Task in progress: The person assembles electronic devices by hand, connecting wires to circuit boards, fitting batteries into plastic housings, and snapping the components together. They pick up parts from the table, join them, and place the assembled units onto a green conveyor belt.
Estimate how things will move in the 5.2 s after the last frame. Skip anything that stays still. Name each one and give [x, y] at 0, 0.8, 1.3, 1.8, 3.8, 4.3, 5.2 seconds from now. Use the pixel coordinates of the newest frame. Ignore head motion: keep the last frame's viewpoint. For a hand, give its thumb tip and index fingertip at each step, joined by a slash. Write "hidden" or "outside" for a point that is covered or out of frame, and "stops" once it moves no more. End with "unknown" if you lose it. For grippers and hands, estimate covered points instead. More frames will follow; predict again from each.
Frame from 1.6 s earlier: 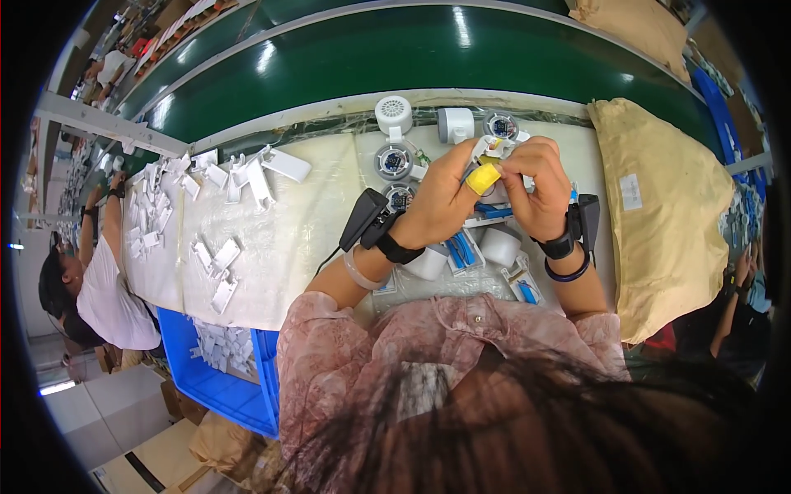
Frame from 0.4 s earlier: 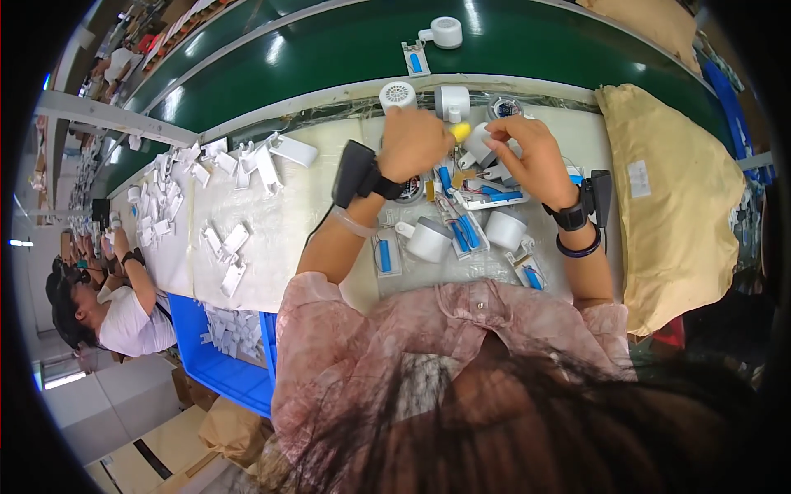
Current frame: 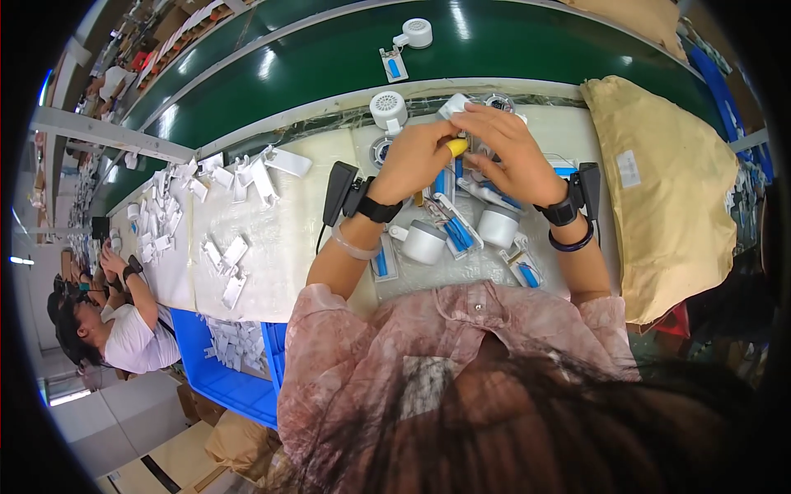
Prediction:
white mini fan with wired battery handle: [455, 111] [496, 143] [498, 150] [482, 158] [477, 141] stops
left hand: [457, 149]/[460, 141] [472, 151]/[479, 122] [488, 163]/[481, 110] [462, 146]/[461, 113] [468, 157]/[483, 122] [471, 156]/[486, 127] [482, 147]/[486, 127]
right hand: [479, 154]/[460, 119] [491, 154]/[483, 112] [503, 150]/[498, 134] [523, 178]/[527, 171] [503, 147]/[501, 138] [500, 148]/[497, 140] [498, 149]/[495, 142]

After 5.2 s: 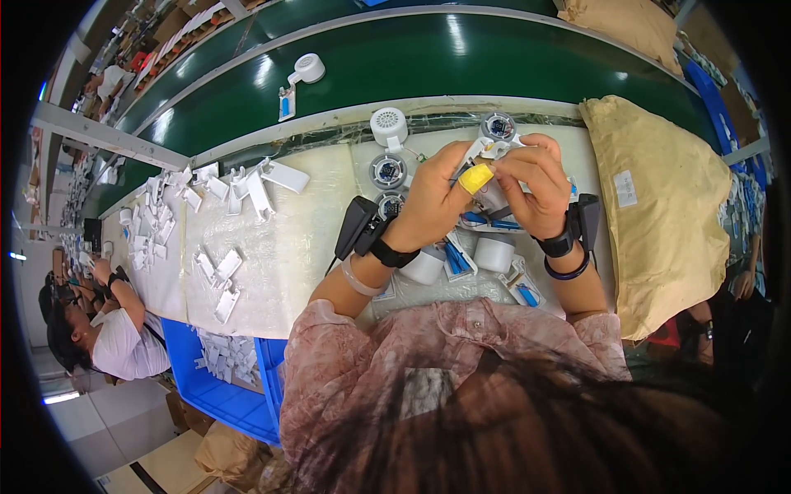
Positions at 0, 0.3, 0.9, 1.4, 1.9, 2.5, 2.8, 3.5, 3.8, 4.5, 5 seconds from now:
white mini fan with wired battery handle: [486, 170] [486, 169] [483, 169] [482, 170] [483, 170] [386, 75] [368, 56] stops
white mini fan with grille and battery handle: [388, 126] [388, 126] [388, 126] [388, 126] [388, 126] [388, 126] [401, 135] [464, 137] [476, 197] [478, 177] [499, 219]
left hand: [484, 170]/[488, 149] [481, 169]/[481, 150] [488, 172]/[486, 148] [484, 173]/[489, 152] [478, 169]/[483, 152] [365, 57]/[364, 53] [395, 136]/[401, 117] [438, 136]/[445, 122] [474, 155]/[484, 143] [465, 193]/[463, 170] [482, 221]/[494, 198]
right hand: [499, 172]/[497, 165] [495, 170]/[492, 161] [499, 169]/[500, 162] [498, 170]/[498, 164] [492, 169]/[495, 169] [502, 149]/[500, 139] [500, 149]/[495, 139] [485, 164]/[479, 137] [483, 181]/[481, 138] [506, 195]/[508, 191] [516, 245]/[519, 237]

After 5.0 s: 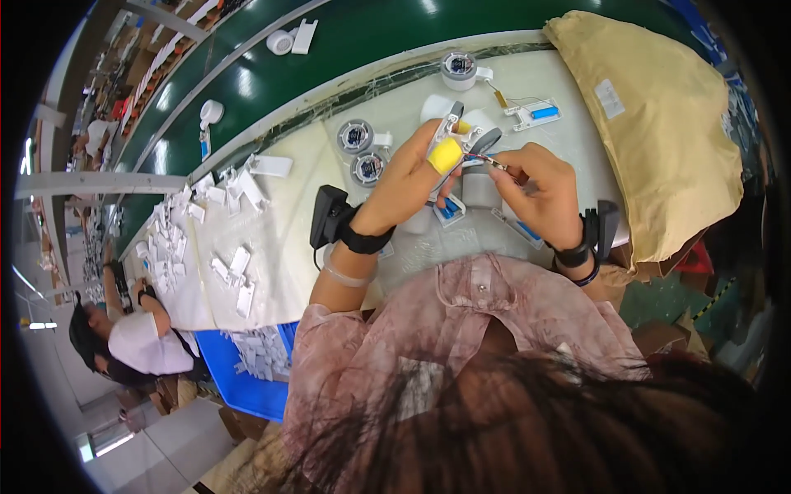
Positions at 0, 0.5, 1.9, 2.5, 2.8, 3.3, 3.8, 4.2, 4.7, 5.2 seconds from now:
white mini fan with grille and battery handle: [462, 146] [481, 202] [501, 295] [491, 302] [498, 301] [478, 279] [409, 250] [216, 145] stops
white mini fan with wired battery handle: [414, 220] [414, 220] [414, 220] [414, 220] [414, 220] [414, 220] [414, 220] [414, 220] [371, 247] [375, 248]
left hand: [453, 155]/[464, 132] [479, 198]/[484, 162] [486, 265]/[499, 223] [482, 260]/[493, 226] [491, 262]/[499, 225] [483, 243]/[487, 215] [413, 187]/[426, 169] [294, 120]/[276, 102] [378, 223]/[357, 195] [397, 226]/[387, 188]
right hand: [498, 174]/[499, 165] [516, 196]/[519, 187] [510, 255]/[515, 256] [502, 247]/[506, 246] [504, 245]/[509, 244] [499, 236]/[501, 235] [468, 216]/[467, 207] [424, 217]/[408, 203] [391, 214]/[387, 210] [408, 219]/[402, 206]

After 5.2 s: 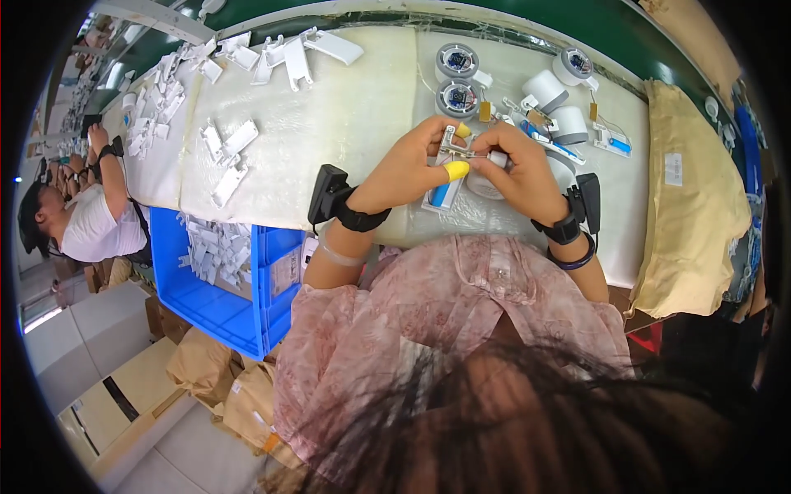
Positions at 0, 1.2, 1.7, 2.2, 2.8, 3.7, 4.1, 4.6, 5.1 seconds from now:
white mini fan with wired battery handle: [467, 177] outside stops
open-faced mini fan with wired battery handle: [456, 62] [454, 60] [479, 65] [489, 63] [496, 170] [497, 159] [508, 154] [510, 157] [512, 160]
left hand: [461, 167]/[463, 125] [458, 74]/[457, 45] [489, 118]/[489, 98] [511, 100]/[506, 94] [517, 131]/[520, 108] [487, 130]/[503, 122] [509, 164]/[518, 135] [508, 172]/[514, 147] [502, 173]/[519, 142]
right hand: [475, 165]/[478, 150] [502, 173]/[500, 164] [506, 163]/[507, 148] [523, 157]/[522, 140] [532, 150]/[531, 115] [539, 149]/[540, 140] [533, 164]/[536, 155] stops

